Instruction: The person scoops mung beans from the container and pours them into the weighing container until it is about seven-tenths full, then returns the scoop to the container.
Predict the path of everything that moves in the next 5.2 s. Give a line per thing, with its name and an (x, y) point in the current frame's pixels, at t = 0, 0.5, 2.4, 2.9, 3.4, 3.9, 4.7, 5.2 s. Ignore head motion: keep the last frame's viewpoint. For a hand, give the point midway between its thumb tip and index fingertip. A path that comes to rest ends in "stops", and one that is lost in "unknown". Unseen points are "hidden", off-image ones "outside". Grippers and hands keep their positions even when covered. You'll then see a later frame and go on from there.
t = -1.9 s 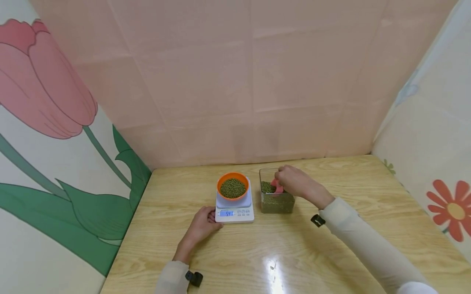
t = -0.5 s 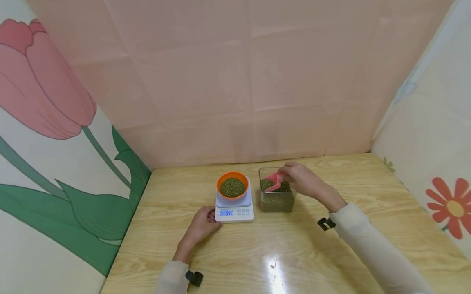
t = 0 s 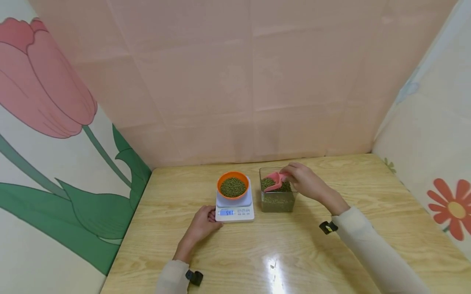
pink plastic scoop: (275, 180) (275, 179) (278, 175) (277, 171) (273, 169) (266, 169) (254, 170) (251, 171)
right hand: (290, 176) (293, 176) (300, 172) (299, 169) (294, 167) (286, 167) (273, 168) (270, 169)

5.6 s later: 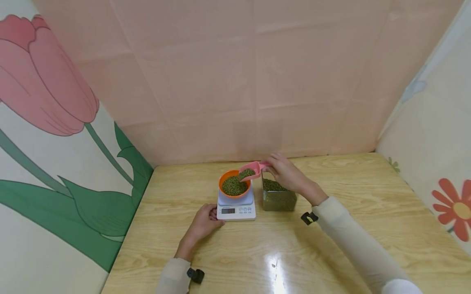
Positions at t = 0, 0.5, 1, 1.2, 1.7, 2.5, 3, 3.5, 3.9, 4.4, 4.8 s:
pink plastic scoop: (252, 171) (251, 170) (249, 171) (249, 171) (247, 172) (248, 173) (251, 173) (257, 172) (266, 169) (272, 167) (278, 168)
right hand: (271, 168) (269, 167) (267, 166) (266, 166) (264, 168) (265, 168) (268, 168) (275, 167) (285, 166) (292, 164) (297, 164)

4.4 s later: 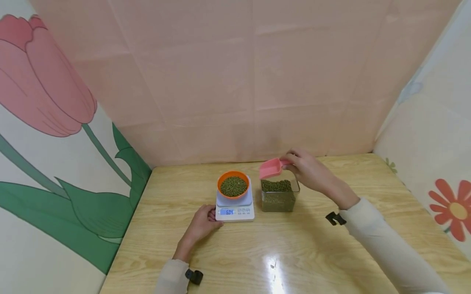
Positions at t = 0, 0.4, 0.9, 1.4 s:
pink plastic scoop: (271, 168) (276, 169) (279, 179) (279, 183)
right hand: (291, 165) (295, 165) (295, 174) (292, 179)

